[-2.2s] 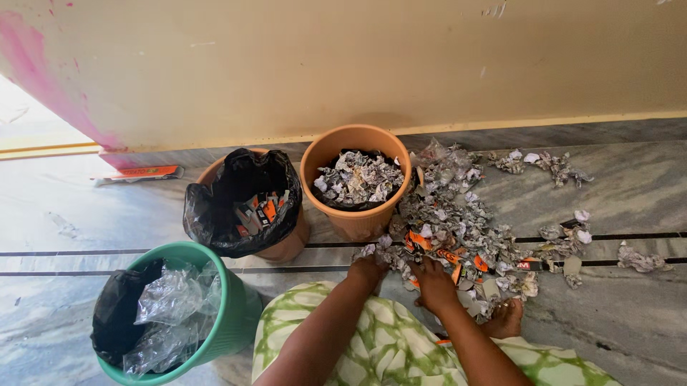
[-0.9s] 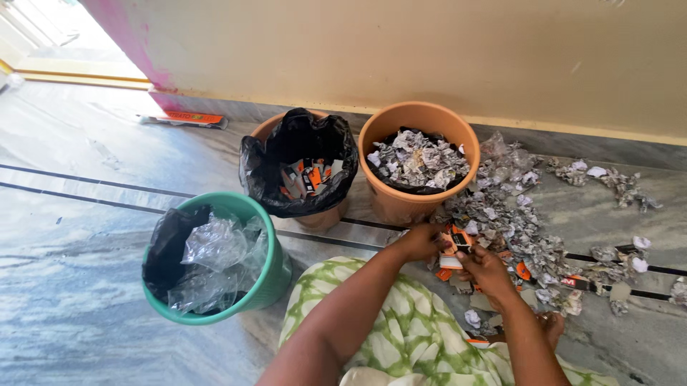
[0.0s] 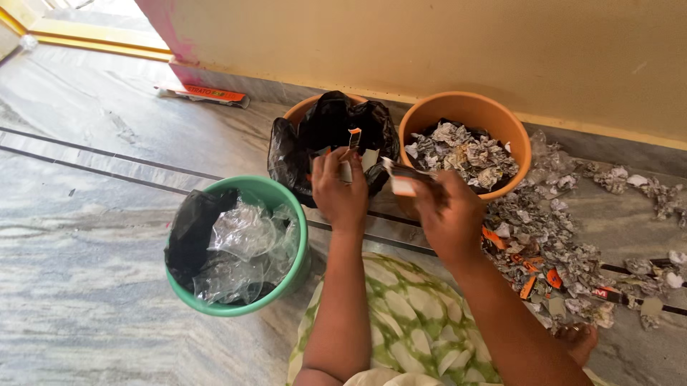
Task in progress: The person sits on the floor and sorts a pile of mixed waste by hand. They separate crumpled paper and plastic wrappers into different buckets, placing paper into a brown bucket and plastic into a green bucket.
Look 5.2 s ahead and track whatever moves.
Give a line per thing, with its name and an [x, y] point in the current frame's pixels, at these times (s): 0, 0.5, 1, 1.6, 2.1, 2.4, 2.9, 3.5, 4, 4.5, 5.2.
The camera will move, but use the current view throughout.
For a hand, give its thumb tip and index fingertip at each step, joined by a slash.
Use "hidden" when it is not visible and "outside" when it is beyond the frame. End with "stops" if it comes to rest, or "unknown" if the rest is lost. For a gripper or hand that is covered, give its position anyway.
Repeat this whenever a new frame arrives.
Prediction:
bunch of orange, black and white cardboard scraps: [403, 179] [352, 157] stops
bunch of grey cardboard scraps: hidden hidden hidden [490, 277] [500, 269] [494, 272] [495, 269] [503, 268] [509, 262] [500, 227] [361, 166]
left hand: [354, 153]/[347, 149] [365, 167]/[344, 138] [522, 267]/[523, 256] [461, 284]/[462, 279] [486, 280]/[490, 265] [493, 273]/[494, 260] [503, 274]/[500, 254] [484, 282]/[485, 277] [504, 274]/[504, 266] [502, 226]/[501, 226] [371, 143]/[364, 137]
right hand: [417, 186]/[426, 191] [418, 225]/[413, 215] [549, 309]/[554, 298] [500, 289]/[509, 262] [512, 273]/[526, 258] [504, 278]/[516, 268] [503, 275]/[507, 275] [526, 283]/[521, 277] [521, 268]/[520, 269] [506, 245]/[502, 255] [478, 285]/[482, 265]

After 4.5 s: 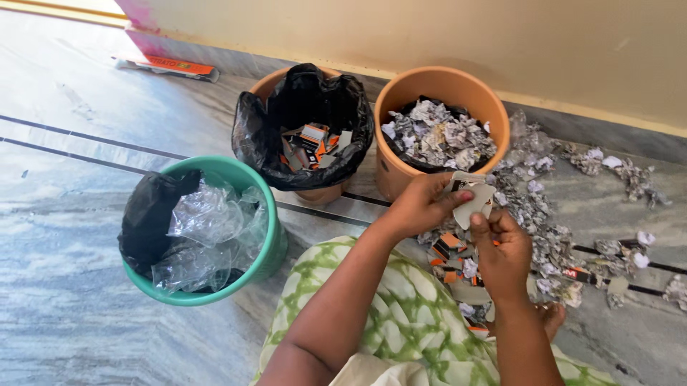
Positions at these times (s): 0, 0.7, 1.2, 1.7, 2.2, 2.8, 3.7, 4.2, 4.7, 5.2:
bunch of grey cardboard scraps: [471, 199] [330, 141] [338, 160] stops
small wad of crumpled paper: hidden hidden hidden [523, 244] [508, 238] [449, 241] [469, 192] [484, 155] hidden hidden
handful of crumpled paper with a card scrap: hidden hidden hidden hidden hidden hidden hidden [496, 223] [485, 229] [510, 227]
left hand: [471, 198]/[470, 198] [334, 113]/[327, 107] [459, 264]/[455, 251] [420, 224]/[429, 217] [456, 233]/[455, 217] [450, 230]/[454, 226] [465, 234]/[459, 220] [496, 174]/[491, 159] [460, 249]/[478, 225] [490, 227]/[503, 220]
right hand: [475, 217]/[472, 227] [451, 258]/[456, 238] [516, 293]/[509, 277] [513, 254]/[533, 236] [516, 230]/[514, 220] [458, 249]/[464, 224] [459, 266]/[463, 223] [503, 227]/[524, 206] [485, 244]/[492, 224] [526, 231]/[515, 216]

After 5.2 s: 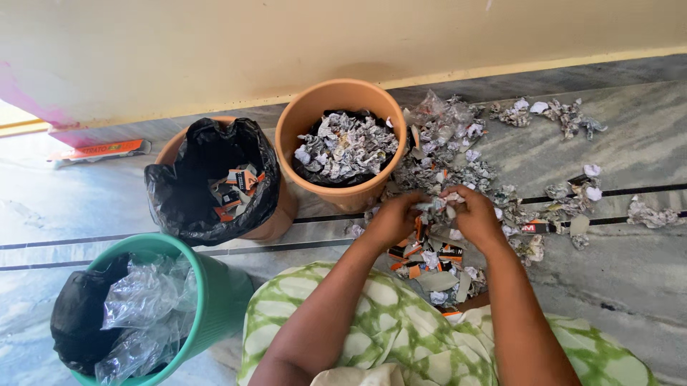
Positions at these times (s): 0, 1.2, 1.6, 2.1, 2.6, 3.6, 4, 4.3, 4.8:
handful of crumpled paper with a card scrap: [438, 207] [353, 162] [358, 164] [358, 164] [358, 164] hidden hidden hidden hidden
handful of crumpled newspaper: hidden hidden [474, 177] [436, 209] [457, 179] [384, 143] [342, 150] [368, 139] [368, 139]
left hand: [418, 214]/[429, 202] [351, 175]/[352, 172] [441, 211]/[455, 184] [405, 223]/[409, 220] [430, 185]/[422, 174] [345, 155]/[338, 138] [236, 145]/[238, 140] [260, 154]/[261, 168] [424, 263]/[429, 243]
right hand: [457, 205]/[442, 193] [360, 169]/[351, 155] [461, 186]/[453, 163] [448, 217]/[443, 202] [443, 182]/[440, 166] [366, 148]/[361, 140] [283, 165]/[278, 129] [376, 197]/[373, 181] [450, 288]/[460, 252]

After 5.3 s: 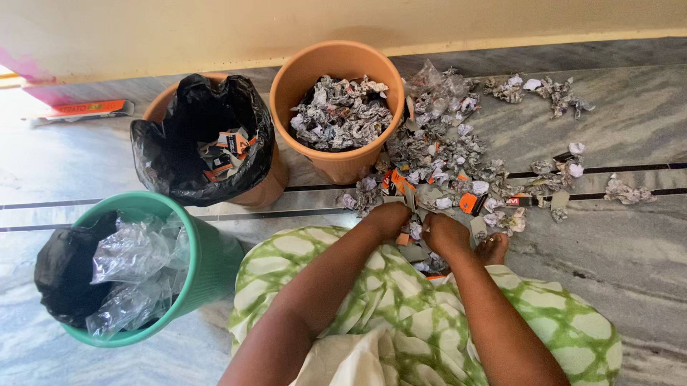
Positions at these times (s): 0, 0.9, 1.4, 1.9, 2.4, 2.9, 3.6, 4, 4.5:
bunch of white and orange cardboard scraps: [414, 241] [394, 225] [404, 211] [397, 230] [405, 225] [419, 235] [410, 245] [406, 233] [419, 237]
left hand: [393, 232]/[401, 224] [397, 229]/[397, 224] [397, 217]/[397, 223] [394, 238]/[397, 239] [401, 247]/[398, 235] [410, 260]/[406, 260] [396, 254]/[401, 253] [378, 234]/[387, 251] [390, 257]/[389, 254]
right hand: [425, 235]/[427, 228] [415, 240]/[410, 235] [425, 235]/[420, 235] [411, 263]/[408, 252] [413, 258]/[419, 249] [414, 261]/[420, 258] [403, 278]/[413, 278] [397, 261]/[407, 261] [437, 244]/[431, 237]

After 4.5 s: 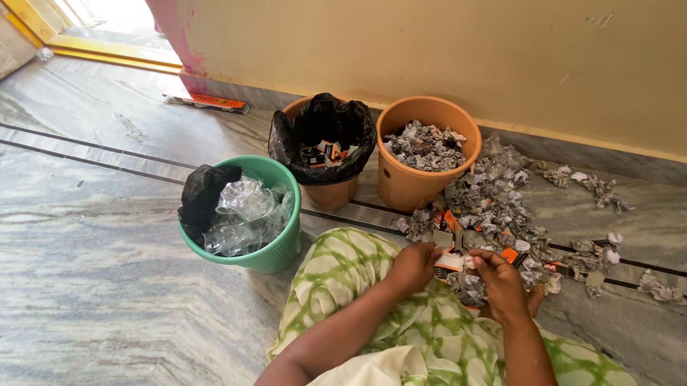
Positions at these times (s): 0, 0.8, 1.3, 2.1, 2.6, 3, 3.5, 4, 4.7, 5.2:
bunch of white and orange cardboard scraps: [453, 262] [399, 228] [339, 144] [338, 151] stops
handful of white and grey crumpled paper: hidden hidden hidden hidden hidden hidden [430, 244] [432, 240] [481, 182] [449, 132]
left hand: [439, 252]/[436, 252] [384, 200]/[391, 212] [321, 120]/[301, 113] [424, 278]/[424, 268] [448, 290]/[457, 280] [456, 243]/[459, 237] [405, 239]/[400, 224] [417, 242]/[422, 235] [460, 175]/[465, 168] [465, 174]/[468, 168]
right hand: [474, 259]/[469, 255] [431, 248]/[432, 249] [343, 132]/[341, 123] [462, 307]/[488, 280] [448, 290]/[469, 269] [491, 245]/[503, 228] [448, 281]/[448, 268] [437, 251]/[442, 243] [485, 192]/[494, 177] [478, 157]/[477, 151]

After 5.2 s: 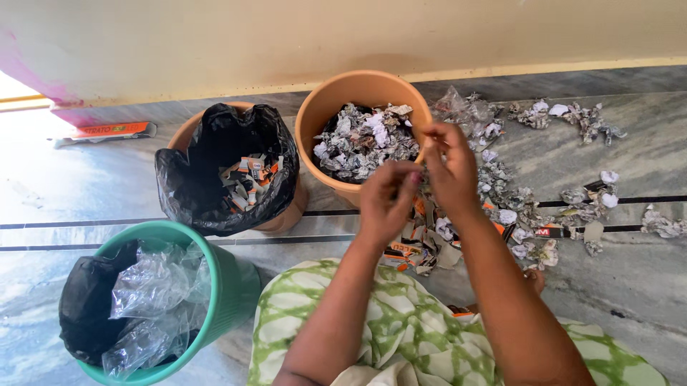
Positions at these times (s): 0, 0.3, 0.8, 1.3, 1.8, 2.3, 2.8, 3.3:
white paper ball with crumpled newspaper: [443, 227] [443, 227] [444, 225] [463, 204] [385, 162] [386, 177] hidden hidden
small clump of white crumpled paper: hidden hidden hidden hidden hidden [455, 228] [461, 242] [463, 235]
left hand: [416, 178]/[418, 168] [411, 217]/[411, 204] [398, 228]/[402, 221] [456, 201]/[462, 187] [370, 157]/[363, 136] [444, 222]/[452, 213] [448, 237]/[458, 225] [449, 239]/[456, 230]
right hand: [429, 145]/[428, 135] [453, 231]/[452, 222] [439, 230]/[440, 215] [472, 205]/[468, 190] [397, 171]/[393, 139] [479, 240]/[476, 230] [460, 253]/[462, 230] [461, 240]/[464, 232]

